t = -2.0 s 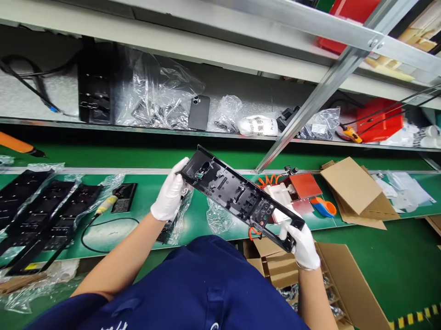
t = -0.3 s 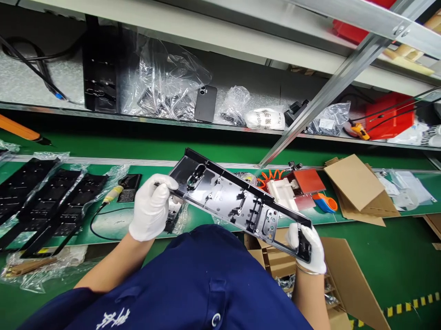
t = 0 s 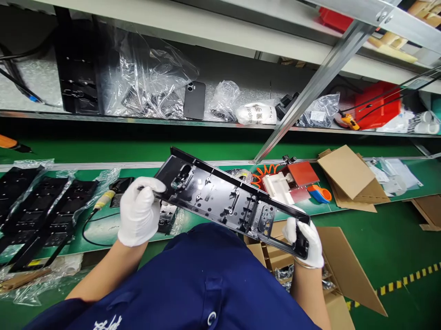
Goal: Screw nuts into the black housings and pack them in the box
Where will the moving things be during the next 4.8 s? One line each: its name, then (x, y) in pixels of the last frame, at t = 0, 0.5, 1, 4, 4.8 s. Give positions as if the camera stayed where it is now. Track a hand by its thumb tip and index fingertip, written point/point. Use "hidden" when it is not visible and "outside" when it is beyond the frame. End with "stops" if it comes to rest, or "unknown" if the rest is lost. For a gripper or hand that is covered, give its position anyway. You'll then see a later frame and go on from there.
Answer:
long black plastic housing: (231, 204) (230, 206) (230, 205) (139, 182) (192, 181)
left hand: (151, 188)/(159, 190) (149, 198)/(155, 197) (148, 191)/(154, 191) (112, 164)/(145, 157) (169, 156)/(203, 150)
right hand: (297, 222)/(286, 206) (295, 221)/(284, 216) (296, 223)/(284, 204) (235, 183)/(233, 187) (241, 170)/(233, 175)

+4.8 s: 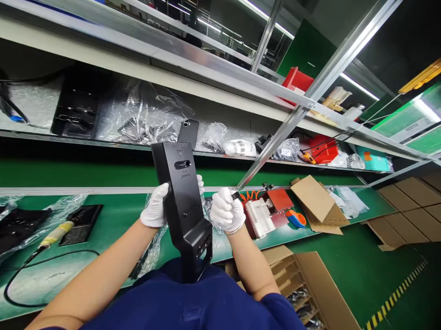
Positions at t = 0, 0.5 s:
long black plastic housing: (185, 206) (192, 214)
small black insert: (235, 195) (188, 167)
left hand: (169, 183)/(195, 177) (170, 184)/(186, 179)
right hand: (231, 195)/(221, 200) (192, 166)/(193, 171)

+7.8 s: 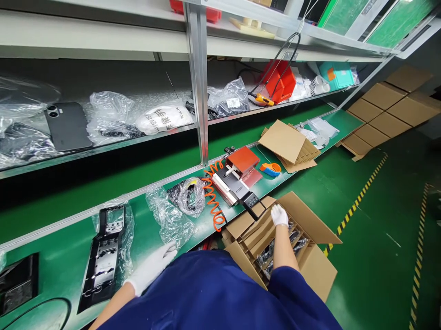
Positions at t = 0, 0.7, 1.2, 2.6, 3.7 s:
long black plastic housing: (243, 194) (246, 197) (245, 197) hidden (71, 175)
left hand: (176, 251)/(175, 244) (176, 251)/(179, 241) (170, 254)/(173, 242) (181, 226)/(185, 212) (83, 227)/(96, 206)
right hand: (278, 203)/(272, 205) (265, 212)/(258, 213) (268, 211)/(260, 212) unknown

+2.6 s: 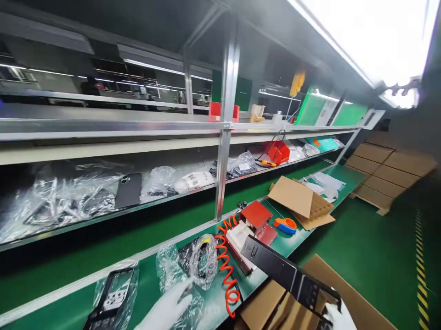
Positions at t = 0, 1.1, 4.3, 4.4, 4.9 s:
long black plastic housing: hidden (139, 222) (153, 246) (155, 248) (163, 251)
left hand: (191, 298)/(195, 280) (127, 279)/(132, 260) unknown

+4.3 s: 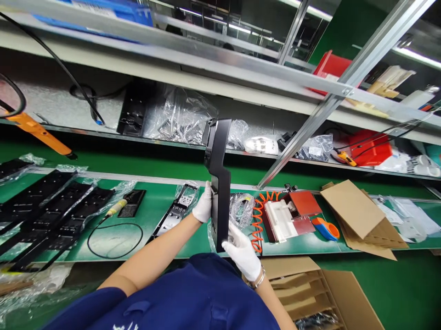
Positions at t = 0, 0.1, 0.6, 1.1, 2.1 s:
long black plastic housing: (220, 183) (220, 185) (227, 190) (258, 220) (229, 224)
right hand: (221, 243)/(220, 221) (222, 242)/(220, 223) (256, 220)/(260, 208) unknown

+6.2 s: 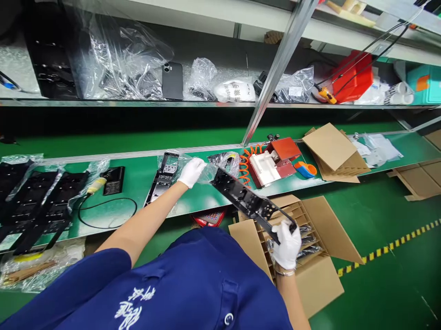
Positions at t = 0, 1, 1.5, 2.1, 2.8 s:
long black plastic housing: (252, 204) (262, 224) (246, 208) (249, 206) (235, 204)
empty clear plastic bag: (198, 170) (205, 161) (196, 164) (200, 169) (203, 167)
left hand: (208, 168)/(204, 166) (216, 184)/(212, 182) (214, 178)/(209, 177) (214, 191)/(207, 190) (217, 194)/(211, 192)
right hand: (282, 221)/(281, 224) (293, 242)/(292, 245) (267, 231)/(271, 229) (276, 221)/(272, 224) (250, 217)/(253, 223)

